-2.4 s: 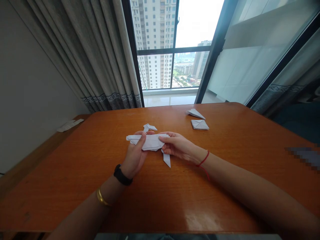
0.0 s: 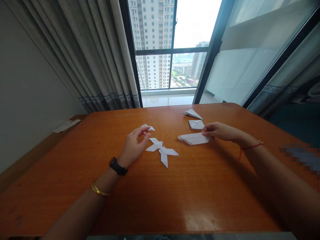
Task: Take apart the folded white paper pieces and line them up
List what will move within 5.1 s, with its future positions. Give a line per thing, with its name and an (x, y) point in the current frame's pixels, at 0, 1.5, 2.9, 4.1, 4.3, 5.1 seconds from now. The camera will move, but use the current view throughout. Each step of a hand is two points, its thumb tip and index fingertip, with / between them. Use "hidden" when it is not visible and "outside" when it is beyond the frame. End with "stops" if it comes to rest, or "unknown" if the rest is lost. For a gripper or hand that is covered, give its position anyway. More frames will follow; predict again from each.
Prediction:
long boat-shaped folded white paper stack: (194, 139) hidden (201, 131) stops
butterfly-shaped folded white paper: (149, 127) (149, 127) (148, 128) (145, 134) (148, 138) (163, 145)
butterfly-shaped folded white paper: (166, 154) (166, 154) (171, 155) (172, 146) (173, 138) (167, 150)
left hand: (150, 135)/(152, 128) (152, 144)/(155, 142) (147, 132)/(148, 129) (144, 130)/(142, 130) (146, 136)/(148, 134) (163, 150)/(161, 145)

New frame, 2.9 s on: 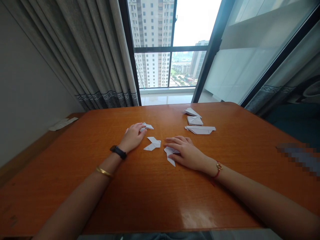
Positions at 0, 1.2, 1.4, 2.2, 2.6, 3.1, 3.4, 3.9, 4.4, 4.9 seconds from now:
butterfly-shaped folded white paper: (147, 127) (145, 133) (148, 137) (162, 143) (159, 146) (165, 155) (166, 156) (143, 137) (153, 143) (163, 147)
butterfly-shaped folded white paper: (170, 154) (172, 145) (173, 137) (167, 149) (164, 150) (167, 154) (168, 156) (143, 138) (153, 143) (164, 148)
butterfly-shaped folded white paper: (154, 143) (154, 143) (154, 143) (154, 143) (154, 143) (154, 143) (154, 143) (154, 142) (173, 138) (165, 149)
left hand: (147, 130)/(147, 128) (144, 129)/(142, 129) (146, 135)/(147, 132) (162, 149)/(161, 144) (160, 148)/(162, 143) (162, 150)/(167, 152) (166, 153)/(169, 154) (146, 139)/(144, 137) (156, 145)/(154, 143) (165, 153)/(165, 151)
right hand: (170, 155)/(164, 147) (178, 142)/(176, 138) (182, 135)/(179, 132) (170, 151)/(171, 149) (174, 141)/(168, 147) (170, 150)/(170, 147) (170, 153)/(168, 148) (151, 146)/(157, 139) (173, 140)/(177, 140) (166, 151)/(171, 150)

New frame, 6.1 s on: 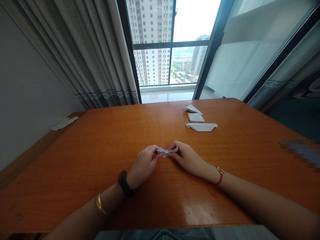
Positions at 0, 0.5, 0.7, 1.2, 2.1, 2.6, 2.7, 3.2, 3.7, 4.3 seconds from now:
butterfly-shaped folded white paper: (166, 152) (165, 150) (167, 150) (168, 152) (165, 153) (165, 153) (165, 152) (167, 153) (165, 151) (184, 148)
butterfly-shaped folded white paper: (166, 152) (165, 150) (167, 150) (168, 152) (165, 153) (165, 153) (165, 152) (167, 153) (165, 151) (184, 148)
butterfly-shaped folded white paper: (166, 153) (166, 150) (167, 150) (168, 153) (165, 154) (165, 154) (165, 153) (167, 153) (165, 152) (184, 148)
left hand: (161, 153)/(160, 155) (161, 152)/(156, 157) (164, 151)/(163, 153) (166, 153)/(166, 154) (162, 154)/(160, 156) (161, 152)/(163, 155) (162, 154)/(164, 156) (162, 154)/(163, 158) (161, 152)/(160, 157) (165, 153)/(165, 150)
right hand: (170, 153)/(169, 153) (169, 150)/(171, 152) (169, 147)/(171, 151) (178, 147)/(167, 144) (170, 151)/(169, 152) (169, 153)/(168, 152) (170, 153)/(168, 153) (170, 154)/(169, 154) (169, 151)/(168, 152) (186, 149)/(191, 148)

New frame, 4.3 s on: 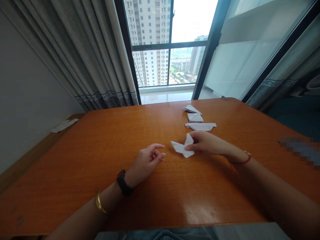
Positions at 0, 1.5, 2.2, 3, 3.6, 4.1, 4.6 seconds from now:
butterfly-shaped folded white paper: (184, 148) (205, 140) stops
butterfly-shaped folded white paper: (184, 148) (205, 139) stops
butterfly-shaped folded white paper: (184, 148) (205, 139) stops
left hand: (165, 153)/(165, 150) (166, 157)/(166, 154) (166, 157)/(166, 155) (165, 157)/(166, 156) (166, 157)/(165, 158) (167, 160)/(153, 167) (172, 169)/(158, 175)
right hand: (186, 149)/(190, 148) (207, 129)/(205, 124) (207, 130)/(206, 126) (211, 149)/(205, 138) (188, 148)/(192, 144) (172, 161)/(185, 161) (171, 174)/(186, 167)

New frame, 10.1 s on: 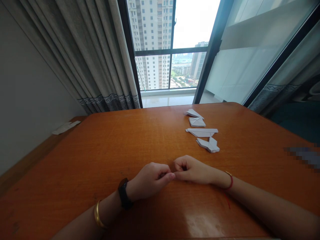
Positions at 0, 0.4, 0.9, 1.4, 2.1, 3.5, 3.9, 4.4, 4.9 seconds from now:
long boat-shaped folded white paper stack: (202, 132) (202, 132) (202, 132) (202, 132) (202, 132) (202, 132) (202, 132) (191, 133) (158, 148)
butterfly-shaped folded white paper: (209, 145) (209, 145) (209, 145) (209, 145) (209, 145) hidden (198, 143) (159, 151) (145, 163)
butterfly-shaped folded white paper: (209, 145) (209, 145) (209, 145) (209, 145) (209, 145) hidden (198, 143) (159, 151) (145, 163)
butterfly-shaped folded white paper: (209, 145) (209, 145) (209, 145) (209, 145) (209, 145) (209, 145) (198, 142) (159, 150) (145, 163)
square folded white paper stack: (197, 122) (197, 122) (197, 122) (197, 122) (197, 122) (197, 122) (197, 122) (197, 122) (190, 122)
left hand: (174, 175)/(165, 184) (173, 176)/(165, 184) (173, 176)/(165, 183) (173, 176)/(164, 184) (174, 176)/(164, 183) (174, 177)/(167, 183) (172, 171)/(166, 177) (156, 155)/(162, 145) (156, 149)/(155, 135)
right hand: (171, 177)/(185, 176) (171, 177)/(184, 176) (171, 178)/(184, 175) (171, 177)/(184, 175) (171, 177)/(184, 176) (191, 143)/(195, 142) (198, 156)/(199, 144) (188, 135)/(193, 132) (188, 116)/(190, 113)

